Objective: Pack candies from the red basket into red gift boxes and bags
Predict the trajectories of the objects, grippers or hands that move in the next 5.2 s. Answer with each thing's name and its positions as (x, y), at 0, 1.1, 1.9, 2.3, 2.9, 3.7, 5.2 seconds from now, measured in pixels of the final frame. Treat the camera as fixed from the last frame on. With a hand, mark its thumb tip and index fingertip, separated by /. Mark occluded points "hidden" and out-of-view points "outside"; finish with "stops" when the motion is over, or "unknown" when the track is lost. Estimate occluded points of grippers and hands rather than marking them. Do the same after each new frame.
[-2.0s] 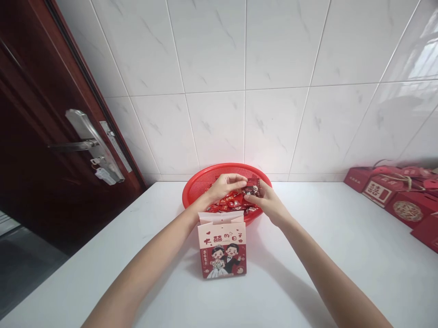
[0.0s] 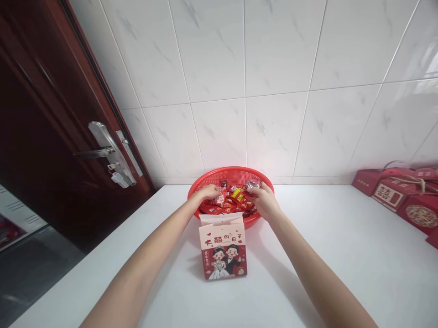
white and red candy packet: (220, 196) (224, 185) (238, 174) (239, 172) hidden hidden hidden
left hand: (223, 192)/(218, 194) (222, 179)/(226, 177) (236, 179)/(236, 169) (234, 177)/(234, 172) (220, 207)/(215, 205) (230, 190)/(228, 182) (223, 182)/(225, 181)
right hand: (247, 188)/(253, 184) (244, 189)/(248, 182) (241, 189)/(241, 181) (244, 187)/(244, 181) (246, 187)/(247, 181) (244, 188)/(245, 182) (244, 188)/(244, 182)

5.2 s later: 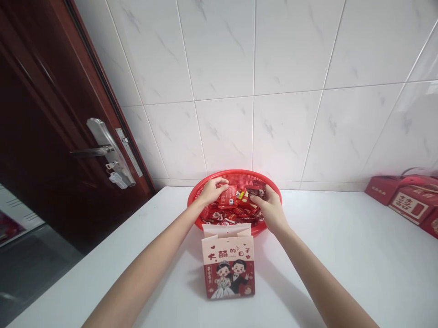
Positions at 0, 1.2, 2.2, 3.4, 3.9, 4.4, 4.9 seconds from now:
orange-red candy packet: hidden hidden hidden hidden hidden (231, 186) (207, 210)
left hand: (227, 186)/(229, 184) (228, 187)/(231, 177) (228, 228)/(239, 222) (236, 188)/(223, 193) (244, 182)/(240, 186) (237, 179)/(233, 184) (204, 203)/(209, 203)
right hand: (251, 195)/(251, 187) (249, 195)/(249, 187) (249, 195)/(250, 188) (248, 194)/(249, 187) (246, 195)/(247, 188) (250, 192)/(252, 186) (264, 192)/(262, 186)

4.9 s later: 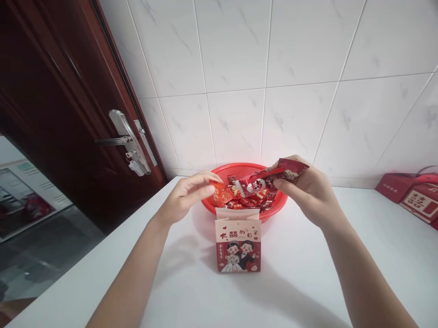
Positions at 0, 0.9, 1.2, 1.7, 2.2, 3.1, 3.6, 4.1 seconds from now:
wedding gift box with cartoon couple: (238, 243) (238, 243) (239, 244) (239, 255) (239, 255) (240, 255) (239, 261) (238, 257)
bunch of red wrapped candies: (275, 176) (271, 188) (260, 198) (245, 217) (245, 220) (246, 212) (239, 227) (237, 224)
left hand: (219, 186)/(223, 187) (240, 213)/(247, 210) (232, 209)/(241, 212) (236, 247)/(250, 221) (236, 247)/(251, 221) (236, 246)/(248, 219) (234, 253)/(248, 224) unknown
right hand: (275, 179)/(272, 173) (272, 191)/(269, 186) (267, 200)/(259, 196) (256, 221)/(244, 220) (248, 225)/(244, 226) (252, 220)/(237, 221) (247, 226)/(242, 230) (246, 223)/(238, 228)

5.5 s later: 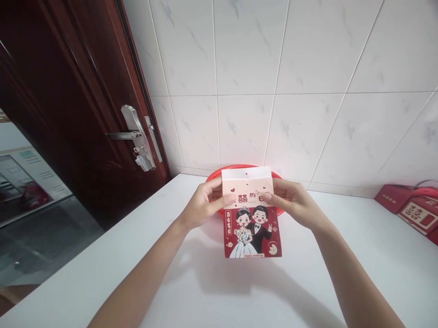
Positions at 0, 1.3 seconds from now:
wedding gift box with cartoon couple: (250, 216) (257, 231)
left hand: (239, 198)/(242, 182) (246, 201)/(232, 203)
right hand: (262, 194)/(253, 191) (263, 194)/(260, 198)

